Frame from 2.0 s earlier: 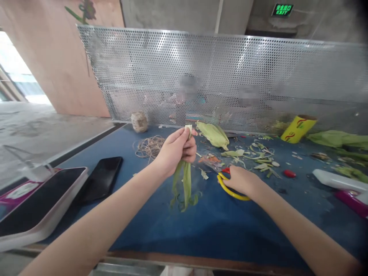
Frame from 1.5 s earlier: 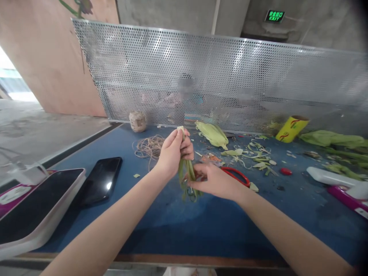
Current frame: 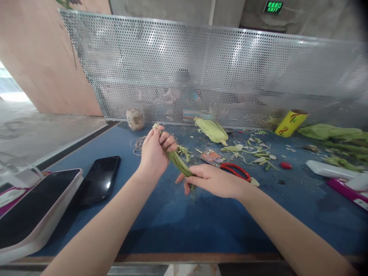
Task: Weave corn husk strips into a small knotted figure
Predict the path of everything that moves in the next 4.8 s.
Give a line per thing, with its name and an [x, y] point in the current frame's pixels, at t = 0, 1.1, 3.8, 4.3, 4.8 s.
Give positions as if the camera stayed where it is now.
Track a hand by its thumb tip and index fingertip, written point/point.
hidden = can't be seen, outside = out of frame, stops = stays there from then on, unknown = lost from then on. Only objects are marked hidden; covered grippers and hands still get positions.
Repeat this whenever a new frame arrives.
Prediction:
bunch of green corn husk strips: [175, 159] [208, 184] [95, 141] stops
thin tan piece of twine: hidden hidden [155, 159] [149, 156] [169, 137]
left hand: [159, 127]/[162, 131] [202, 141]/[202, 150] [46, 125]/[60, 124] unknown
right hand: [189, 179]/[181, 187] [218, 144]/[190, 143] [159, 159]/[157, 159] [152, 165]/[154, 167] [170, 139]/[168, 141]

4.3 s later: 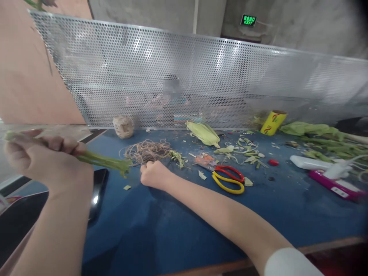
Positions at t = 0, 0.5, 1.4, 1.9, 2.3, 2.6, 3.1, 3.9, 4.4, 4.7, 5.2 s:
bunch of green corn husk strips: [80, 156] [81, 155] [162, 181] [153, 170] [152, 164] [150, 164] [164, 147] [166, 148] [164, 147] [157, 142] [167, 147]
thin tan piece of twine: [141, 166] [162, 145] hidden hidden hidden hidden hidden hidden hidden [184, 165] [184, 162]
right hand: [146, 175]/[147, 177] [163, 147]/[161, 149] [162, 179]/[161, 184] [162, 185]/[170, 194] [166, 171]/[166, 183] [166, 175]/[166, 183] [177, 162]/[170, 162] [180, 163]/[177, 164] [185, 170]/[182, 168] [189, 165]/[185, 167] [189, 165]/[183, 167]

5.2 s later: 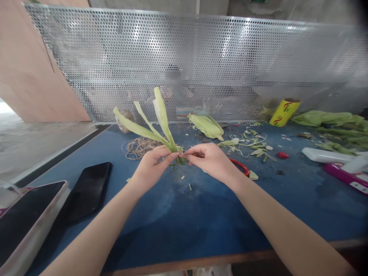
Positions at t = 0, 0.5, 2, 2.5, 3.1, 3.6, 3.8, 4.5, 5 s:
bunch of green corn husk strips: [164, 140] [163, 142] [149, 147] [146, 149] [155, 154] [150, 149] stops
left hand: [178, 155]/[183, 158] [179, 155]/[182, 160] [183, 156]/[180, 161] [179, 153]/[179, 156] [184, 161]/[187, 157] [178, 154]/[182, 157] [180, 157]/[183, 159] [179, 154]/[180, 153] [179, 156]/[179, 152]
right hand: [187, 158]/[182, 160] [182, 158]/[180, 160] [177, 167]/[172, 168] [185, 154]/[186, 149] [189, 153]/[193, 159] [179, 157]/[187, 163] [179, 155]/[184, 160] [183, 156]/[183, 156] [186, 162]/[185, 160]

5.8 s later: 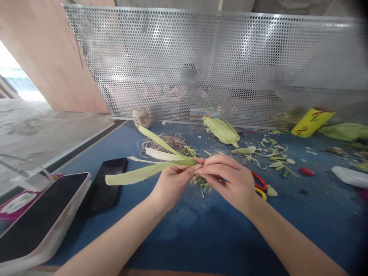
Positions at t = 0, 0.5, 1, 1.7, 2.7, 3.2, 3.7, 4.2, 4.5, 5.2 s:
bunch of green corn husk strips: [171, 160] [174, 157] [174, 156] [177, 156] [175, 160] [175, 159] [177, 162] [172, 158] [173, 160] [165, 155]
left hand: [205, 167]/[206, 162] [206, 169]/[207, 169] [206, 170]/[205, 176] [202, 165]/[204, 171] [201, 170]/[203, 171] [202, 170]/[203, 171] [200, 167]/[202, 170] [199, 163]/[200, 163] [201, 166]/[204, 168] [194, 159]/[195, 160]
right hand: [205, 174]/[200, 175] [199, 182]/[194, 181] [207, 174]/[204, 177] [208, 166]/[201, 163] [210, 165]/[207, 166] [211, 172]/[212, 174] [213, 167]/[207, 166] [213, 168]/[209, 171] [215, 169]/[212, 171] [213, 170]/[208, 169]

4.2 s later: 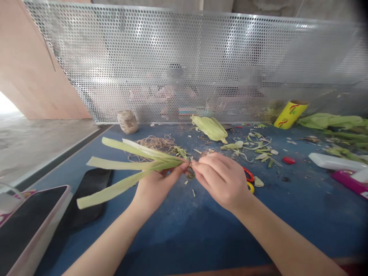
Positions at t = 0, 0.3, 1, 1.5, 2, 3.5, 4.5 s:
bunch of green corn husk strips: [157, 162] [158, 164] [149, 160] [153, 162] [160, 159] [173, 153] [192, 177]
left hand: [185, 164]/[187, 164] [187, 167]/[190, 168] [179, 161]/[181, 161] [182, 164]/[186, 166] [189, 165]/[188, 161] [182, 171]/[192, 166] [182, 170]/[190, 169]
right hand: [198, 167]/[195, 171] [201, 168]/[196, 171] [198, 170]/[193, 169] [189, 170]/[192, 165] [190, 170]/[190, 175] [191, 168]/[195, 174] [189, 167]/[192, 175]

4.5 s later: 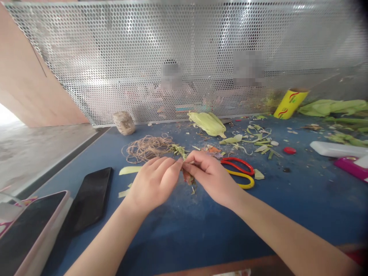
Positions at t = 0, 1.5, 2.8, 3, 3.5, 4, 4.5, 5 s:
bunch of green corn husk strips: [187, 176] [187, 179] [198, 179] [199, 179] [187, 186] [186, 181] [186, 178] [186, 174]
thin tan piece of twine: hidden [181, 168] hidden hidden [192, 170] [190, 171] [189, 168] [189, 166]
left hand: [176, 169]/[184, 168] [173, 175]/[179, 175] [187, 178]/[190, 177] [188, 179]/[191, 179] [185, 173]/[190, 174] [186, 173]/[188, 174] [184, 171]/[179, 146] [182, 173]/[183, 153]
right hand: [183, 166]/[187, 174] [190, 171]/[184, 172] [189, 168]/[188, 167] [190, 169]/[195, 164] [191, 173]/[195, 168] [190, 176]/[191, 173] [190, 168]/[190, 170] [190, 165]/[190, 167]

